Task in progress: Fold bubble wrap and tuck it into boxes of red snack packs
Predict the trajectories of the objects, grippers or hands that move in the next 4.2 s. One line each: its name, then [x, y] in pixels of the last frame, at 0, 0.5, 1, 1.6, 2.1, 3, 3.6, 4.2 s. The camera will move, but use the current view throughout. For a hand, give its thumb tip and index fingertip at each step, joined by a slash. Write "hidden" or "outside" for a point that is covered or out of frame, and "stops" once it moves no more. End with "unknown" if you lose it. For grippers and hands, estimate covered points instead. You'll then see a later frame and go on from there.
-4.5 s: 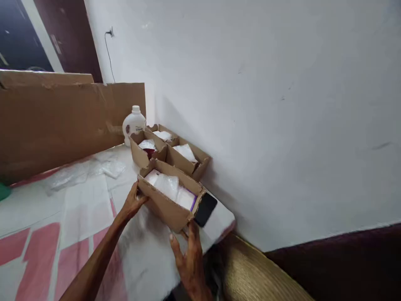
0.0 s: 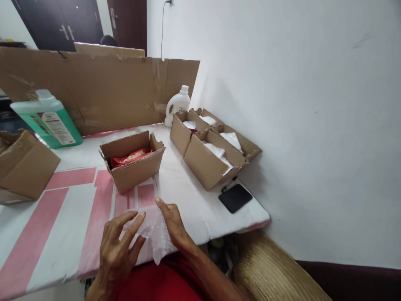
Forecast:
bubble wrap sheet: [152, 232] [152, 225] [156, 221] [158, 217] [155, 220] [162, 223] [158, 234] [158, 216]
left hand: [139, 228]/[143, 216] [111, 216]/[111, 221] [129, 253]/[133, 247] [150, 210]/[147, 192] [150, 226]/[139, 203] [144, 260]/[147, 224] [126, 245]/[137, 238] [138, 229]/[132, 233]
right hand: [159, 199]/[166, 217] [163, 203]/[174, 217] [160, 184]/[165, 186] [151, 212]/[159, 191] [162, 209]/[167, 188] [185, 252]/[180, 213] [191, 228]/[184, 224] [187, 217]/[187, 221]

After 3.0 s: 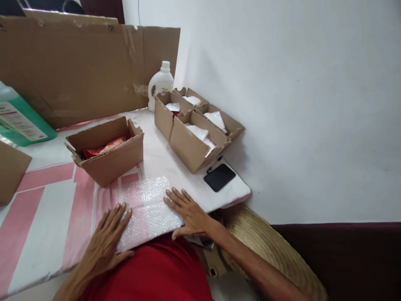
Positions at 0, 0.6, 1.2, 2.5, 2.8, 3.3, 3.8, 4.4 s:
bubble wrap sheet: [148, 211] [144, 222] [143, 205] [155, 203] [160, 210] [161, 205] [165, 199] [163, 207]
left hand: [132, 247]/[131, 214] [111, 237]/[122, 228] [123, 220]/[117, 225] [137, 229]/[146, 224] [156, 223]/[152, 195] [156, 204]/[151, 189] [161, 232]/[169, 217] [158, 221]/[167, 213]
right hand: [171, 234]/[165, 198] [175, 212]/[170, 208] [173, 202]/[173, 206] [146, 232]/[146, 216] [164, 219]/[164, 228] [174, 208]/[171, 209] [160, 214]/[159, 198] [168, 198]/[166, 194]

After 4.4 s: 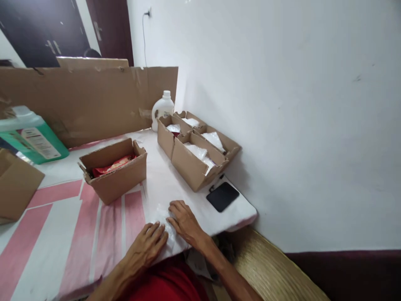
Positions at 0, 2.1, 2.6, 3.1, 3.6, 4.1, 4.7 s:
cardboard box of red snack packs: [115, 171] [115, 171] [133, 170] [129, 174] [161, 148] [164, 146] [164, 145]
bubble wrap sheet: [164, 227] [159, 140] stops
left hand: [160, 243]/[168, 234] [74, 189]/[68, 171] [118, 200]/[121, 189] [129, 181]/[129, 175] [139, 134]/[146, 133] unknown
right hand: [170, 217]/[168, 213] [156, 160]/[150, 158] [157, 187]/[164, 170] [153, 192]/[161, 173] [161, 178]/[171, 164] [158, 177]/[166, 166] [155, 183]/[157, 175]

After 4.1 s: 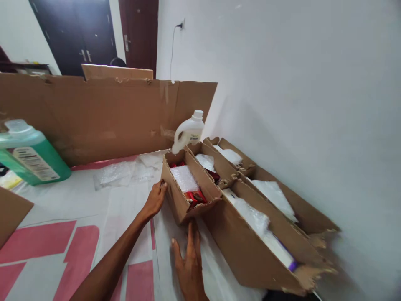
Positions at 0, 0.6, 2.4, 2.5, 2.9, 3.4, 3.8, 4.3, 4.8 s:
cardboard box of red snack packs: [188, 187] [184, 199] stops
cardboard box of red snack packs: [11, 213] [11, 213] hidden outside [46, 250] [87, 238] [93, 239] [82, 250] [80, 262]
long bubble wrap sheet: [149, 163] [149, 163] [149, 163] [149, 163] [149, 163] [143, 167] [146, 162] [193, 234] outside
right hand: [176, 240]/[190, 222] [169, 244]/[174, 230] [120, 209]/[124, 191] [102, 258]/[103, 227] [138, 197]/[137, 187] [139, 171]/[142, 165] [147, 153]/[144, 155] outside outside

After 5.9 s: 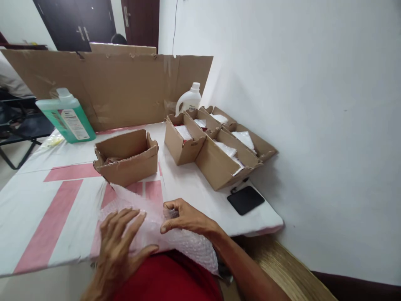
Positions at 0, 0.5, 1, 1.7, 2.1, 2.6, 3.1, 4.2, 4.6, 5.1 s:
long bubble wrap sheet: [157, 227] [147, 216] [154, 213] [149, 215] [153, 220] [155, 231] [149, 213] [153, 211] [152, 208] [151, 207]
left hand: [145, 235]/[143, 217] [147, 239]/[155, 231] [139, 221]/[140, 201] [129, 207]/[117, 194] [138, 244]/[133, 215] [104, 252]/[119, 231] [115, 229]/[111, 231] [155, 238]/[158, 216] [129, 230]/[130, 210] [139, 251]/[141, 232]
right hand: [158, 232]/[173, 223] [157, 193]/[164, 188] [115, 225]/[125, 197] [171, 191]/[179, 178] [178, 224]/[185, 197] [203, 243]/[192, 219] [197, 217]/[196, 217] [140, 247]/[147, 212] [179, 225]/[188, 201] [175, 191]/[174, 176]

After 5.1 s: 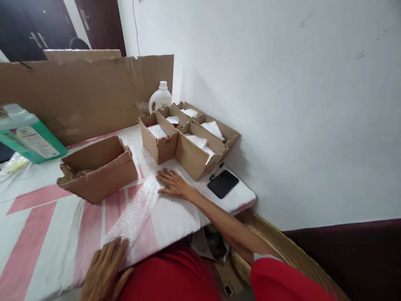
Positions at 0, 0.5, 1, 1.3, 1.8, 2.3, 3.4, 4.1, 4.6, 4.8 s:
long bubble wrap sheet: [135, 213] [141, 213] [147, 206] [148, 205] [150, 203] [153, 212] [153, 206] [83, 145] [99, 164] [102, 169]
left hand: [128, 262]/[127, 242] [119, 260]/[128, 251] [134, 222]/[133, 214] [136, 224]/[133, 210] [135, 233]/[144, 224] [142, 210]/[143, 203] [147, 220]/[157, 210] [62, 160]/[67, 138] [92, 166]/[104, 164] [100, 171]/[109, 171]
right hand: [158, 192]/[156, 177] [133, 255]/[134, 250] [156, 222]/[155, 223] [160, 221]/[159, 208] [150, 236]/[150, 211] [162, 219]/[167, 225] [157, 201]/[156, 189] [103, 145]/[99, 145] [111, 163]/[106, 165] [111, 171]/[111, 172]

